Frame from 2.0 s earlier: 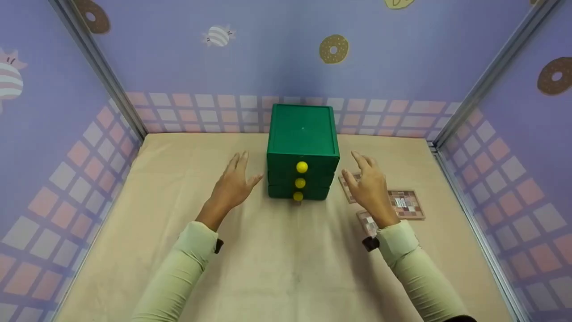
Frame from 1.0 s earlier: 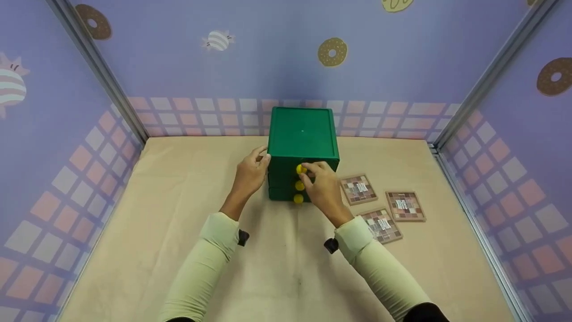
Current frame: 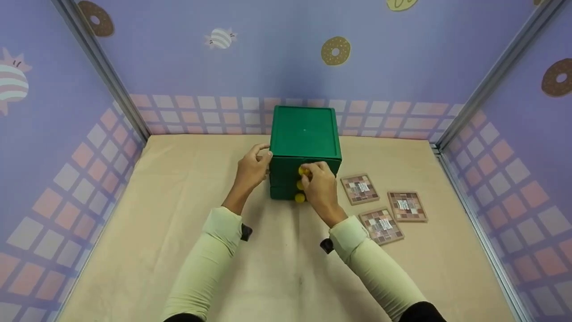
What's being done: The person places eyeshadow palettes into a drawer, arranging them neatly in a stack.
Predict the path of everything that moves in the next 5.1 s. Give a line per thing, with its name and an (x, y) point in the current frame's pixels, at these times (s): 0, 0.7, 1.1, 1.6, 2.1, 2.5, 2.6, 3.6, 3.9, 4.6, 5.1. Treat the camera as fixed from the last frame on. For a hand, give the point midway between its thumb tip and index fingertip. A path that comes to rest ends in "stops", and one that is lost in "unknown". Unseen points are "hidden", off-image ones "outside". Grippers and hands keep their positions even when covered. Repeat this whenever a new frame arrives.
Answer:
green drawer with yellow knob: (306, 167) (305, 173) (305, 179) (305, 186) stops
square eyeshadow palette: (382, 227) (382, 227) (382, 227) (382, 227) (382, 227) (382, 227) (382, 227) (382, 227) (380, 224) (379, 223) (380, 204)
right hand: (299, 167) (299, 182) (299, 194) (299, 208) (300, 212) (336, 189) (344, 185) (374, 220) (375, 229) (374, 227) (374, 206)

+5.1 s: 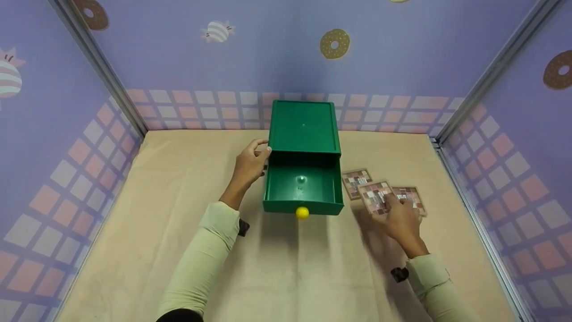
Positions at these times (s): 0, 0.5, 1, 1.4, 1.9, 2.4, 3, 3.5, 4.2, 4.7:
square eyeshadow palette: (380, 199) (369, 170) (332, 166) (303, 176) (295, 181) (293, 185) stops
right hand: (373, 201) (364, 176) (331, 173) (307, 180) (296, 182) (299, 174) (341, 143) (356, 158) (355, 184) (355, 189)

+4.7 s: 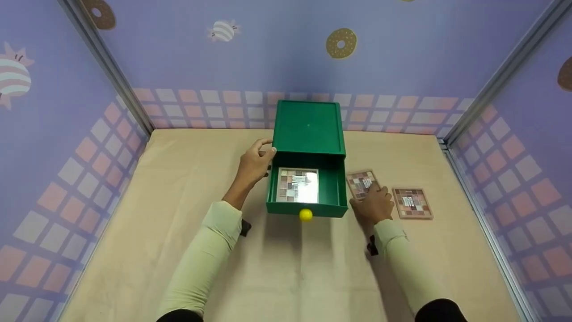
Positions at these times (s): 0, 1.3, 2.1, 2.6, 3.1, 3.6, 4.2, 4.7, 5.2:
square eyeshadow palette: (365, 185) (371, 160) (342, 149) (311, 172) (298, 181) stops
right hand: (360, 191) (364, 162) (343, 158) (317, 178) (306, 187) (307, 178) (352, 153) (383, 167) (400, 195)

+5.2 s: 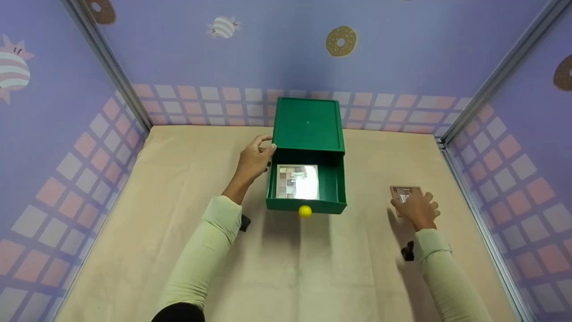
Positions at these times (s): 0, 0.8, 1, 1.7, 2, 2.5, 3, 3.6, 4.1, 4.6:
square eyeshadow palette: (409, 200) (410, 201) (409, 200) (403, 188) (395, 177) (380, 161) (343, 157) (305, 173) (297, 176) (298, 181)
right hand: (398, 192) (399, 205) (400, 202) (396, 189) (391, 180) (376, 167) (344, 167) (311, 179) (303, 181) (304, 170)

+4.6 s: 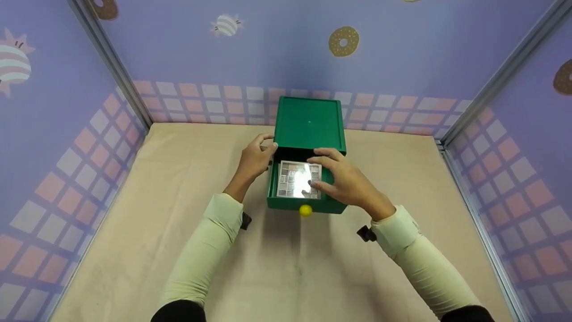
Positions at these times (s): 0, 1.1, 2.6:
green drawer with yellow knob: (307, 182) (308, 181) (309, 165)
right hand: (306, 169) (299, 210) (303, 171)

